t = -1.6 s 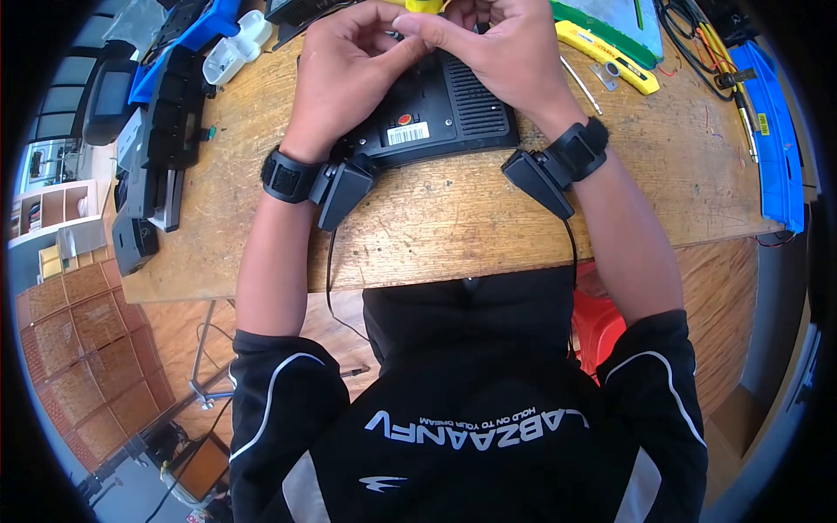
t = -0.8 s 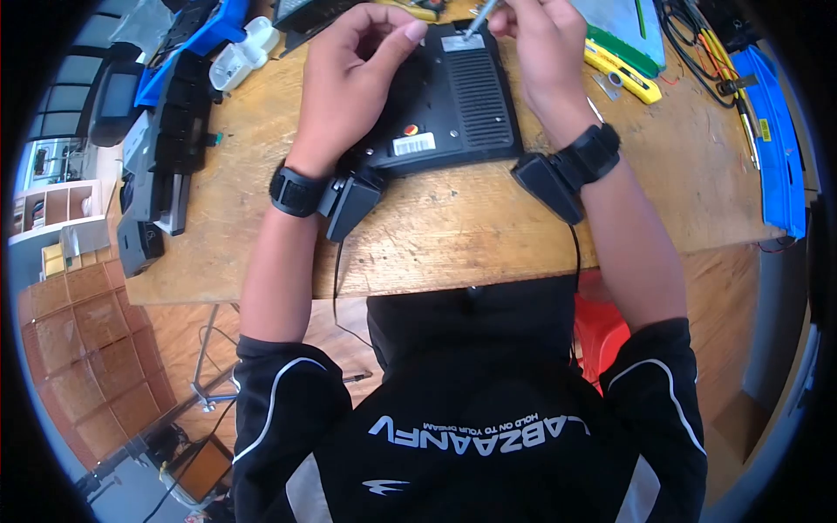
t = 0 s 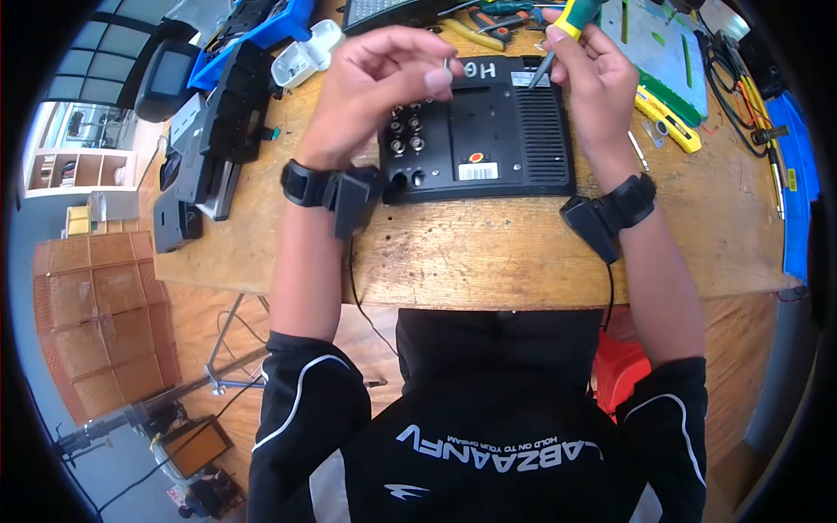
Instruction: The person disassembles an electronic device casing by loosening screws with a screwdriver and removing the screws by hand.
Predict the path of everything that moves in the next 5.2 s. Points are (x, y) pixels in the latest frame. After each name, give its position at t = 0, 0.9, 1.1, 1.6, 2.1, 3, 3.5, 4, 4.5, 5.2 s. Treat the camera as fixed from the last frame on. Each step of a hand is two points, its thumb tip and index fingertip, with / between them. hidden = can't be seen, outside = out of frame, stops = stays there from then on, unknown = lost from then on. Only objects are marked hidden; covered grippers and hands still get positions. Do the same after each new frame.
green and yellow screwdriver: (568, 26) (556, 30) (554, 30) (554, 29) (557, 30) (516, 60) (486, 95) (488, 98) (483, 90) (481, 96)
left hand: (437, 74)/(446, 52) (337, 83)/(334, 75) (337, 82)/(335, 75) (269, 56)/(289, 73) (352, 68)/(343, 102) (389, 141)/(388, 70) (406, 142)/(394, 75) (427, 160)/(440, 125) (429, 166)/(445, 144) (440, 165)/(453, 143)
right hand: (557, 30)/(547, 30) (531, 43)/(527, 22) (531, 43)/(527, 22) (533, 43)/(527, 20) (538, 39)/(533, 19) (483, 89)/(489, 58) (458, 154)/(455, 112) (463, 158)/(459, 114) (462, 152)/(458, 106) (458, 158)/(450, 110)

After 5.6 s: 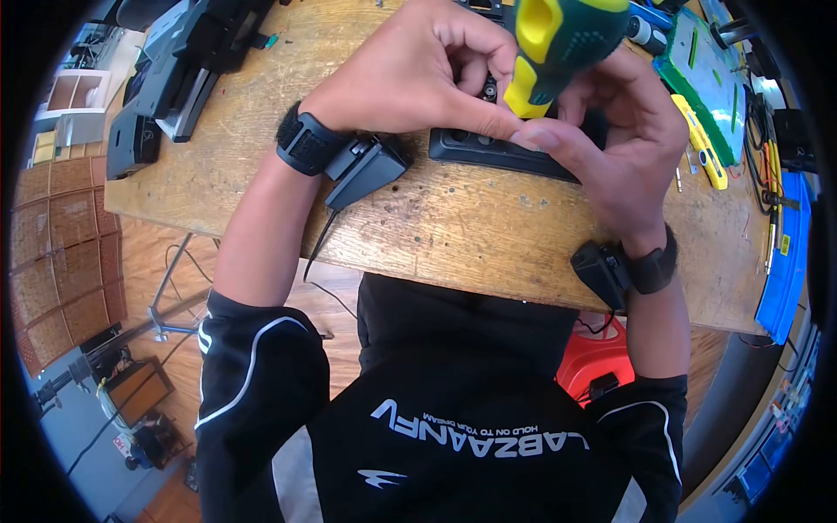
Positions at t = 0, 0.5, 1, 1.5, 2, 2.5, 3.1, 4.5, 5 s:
green and yellow screwdriver: (543, 59) (574, 53) (573, 56) (568, 54) (571, 57) (575, 59) (554, 56) (680, 45) (669, 40)
left hand: (518, 120)/(501, 101) (508, 113)/(517, 97) (509, 129)/(522, 111) (512, 120)/(504, 111) (509, 122)/(517, 104) (510, 117)/(517, 96) (500, 117)/(505, 97) (509, 137)/(502, 119) (499, 138)/(509, 126)
right hand: (531, 127)/(559, 55) (545, 116)/(555, 43) (550, 117)/(564, 28) (555, 105)/(571, 24) (546, 111)/(561, 36) (547, 111)/(555, 40) (547, 118)/(557, 47) (701, 49)/(661, 8) (688, 42)/(652, 8)

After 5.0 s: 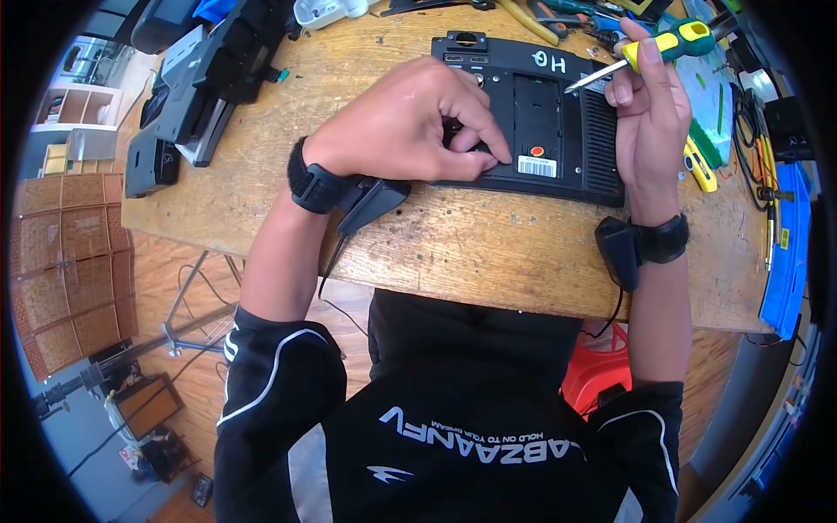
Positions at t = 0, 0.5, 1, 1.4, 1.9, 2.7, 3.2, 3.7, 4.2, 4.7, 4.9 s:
green and yellow screwdriver: (641, 54) (639, 54) (639, 54) (636, 53) (637, 51) (632, 51) (634, 48) (610, 46) (586, 56) (605, 44) outside
left hand: (487, 163)/(495, 152) (492, 163)/(488, 148) (493, 166)/(491, 149) (498, 161)/(486, 145) (497, 169)/(492, 148) (366, 19)/(359, 18) (368, 34)/(367, 24) (407, 9)/(407, 14) (505, 18)/(529, 55) (565, 87)/(566, 74) (525, 40)/(523, 26)
right hand: (657, 52)/(624, 24) (654, 52)/(620, 24) (648, 48)/(617, 23) (646, 49)/(618, 24) (636, 47)/(610, 22) (634, 49)/(608, 25) (626, 41)/(607, 31) (600, 48)/(591, 23) (577, 58)/(570, 27) (607, 52)/(595, 15) (586, 55)/(576, 23)

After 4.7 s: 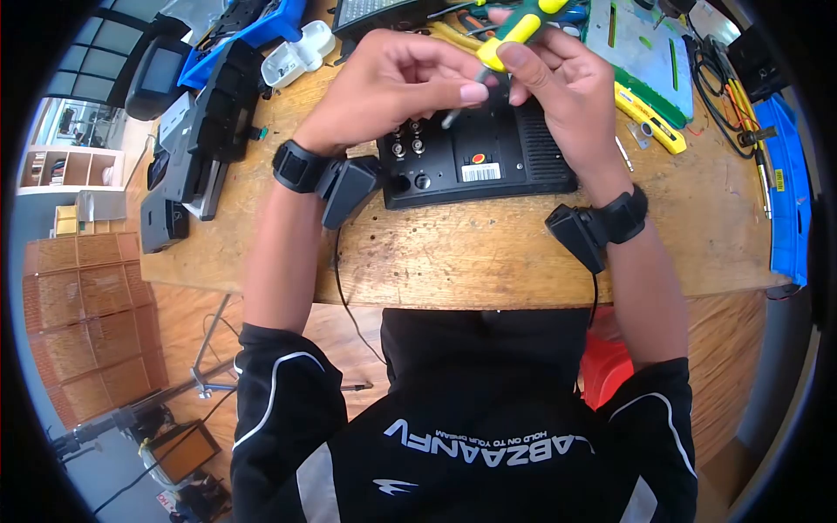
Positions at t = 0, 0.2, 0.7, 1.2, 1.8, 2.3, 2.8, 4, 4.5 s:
green and yellow screwdriver: (504, 42) (410, 21) (402, 34) (398, 33) (388, 42) (405, 35) (411, 36) (426, 36) (411, 38)
left hand: (475, 95)/(478, 82) (434, 64)/(434, 50) (425, 82)/(423, 72) (428, 85)/(423, 70) (434, 90)/(413, 86) (428, 86)/(425, 74) (421, 98)/(421, 79) (426, 98)/(423, 72) (422, 88)/(418, 69)
right hand: (503, 49)/(494, 17) (486, 59)/(479, 31) (485, 58)/(478, 43) (486, 58)/(478, 47) (463, 99)/(449, 57) (447, 119)/(416, 64) (448, 126)/(410, 76) stops

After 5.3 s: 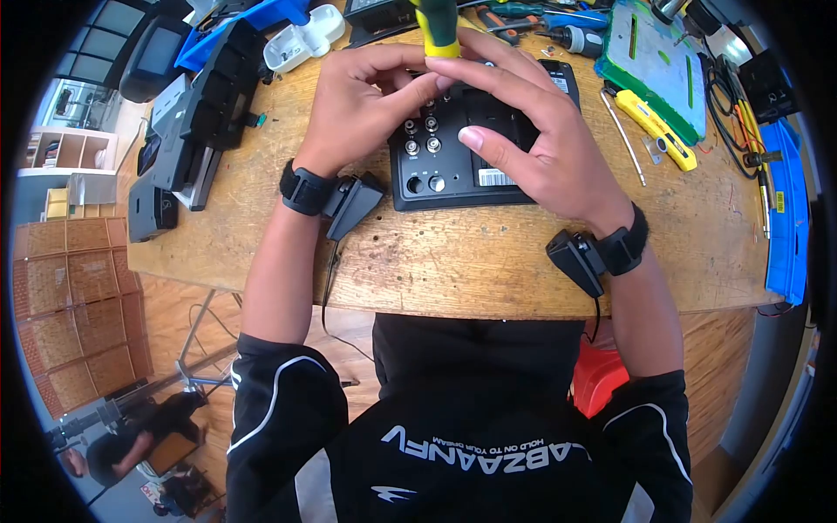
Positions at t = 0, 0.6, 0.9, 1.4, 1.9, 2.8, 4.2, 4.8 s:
green and yellow screwdriver: (439, 30) (449, 31) (459, 30) (465, 30) (571, 16) (554, 17) (555, 20) (532, 51)
small silver screw: hidden hidden hidden hidden (459, 93) hidden (334, 55) hidden
left hand: (442, 88)/(440, 65) (442, 87)/(443, 59) (445, 86)/(444, 56) (440, 96)/(440, 67) (453, 99)/(434, 91) (318, 48)/(320, 37) (332, 61)/(327, 58) (359, 21)/(337, 86)

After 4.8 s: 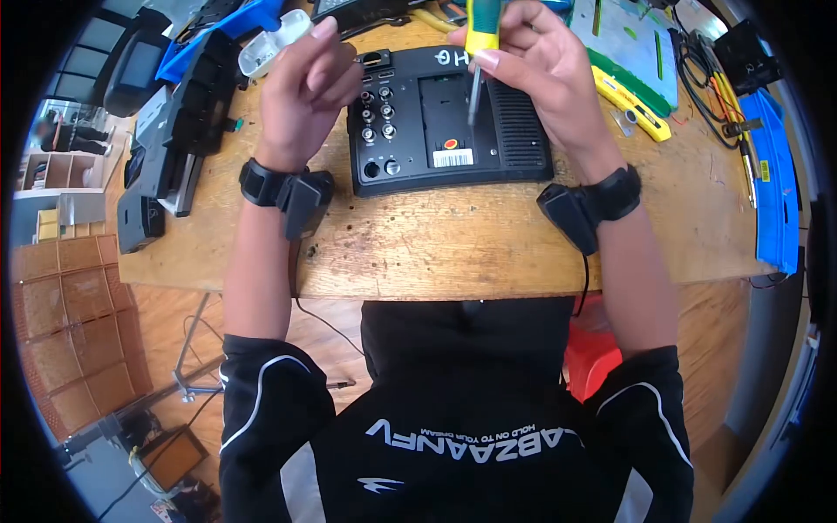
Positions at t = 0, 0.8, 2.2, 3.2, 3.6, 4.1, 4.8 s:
green and yellow screwdriver: (483, 33) (495, 78) (492, 81) (495, 89) (484, 83) (500, 70) (501, 86)
left hand: (316, 22)/(300, 83) (486, 140)/(484, 129) (494, 147)/(491, 126) (493, 145)/(491, 125) (499, 143)/(476, 131) (493, 134)/(488, 121) (495, 142)/(489, 126)
right hand: (483, 57)/outside (509, 121)/(461, 52) (516, 99)/(459, 49) (513, 110)/(453, 47) (504, 131)/(459, 55) (497, 116)/(453, 53) (506, 112)/(456, 48)

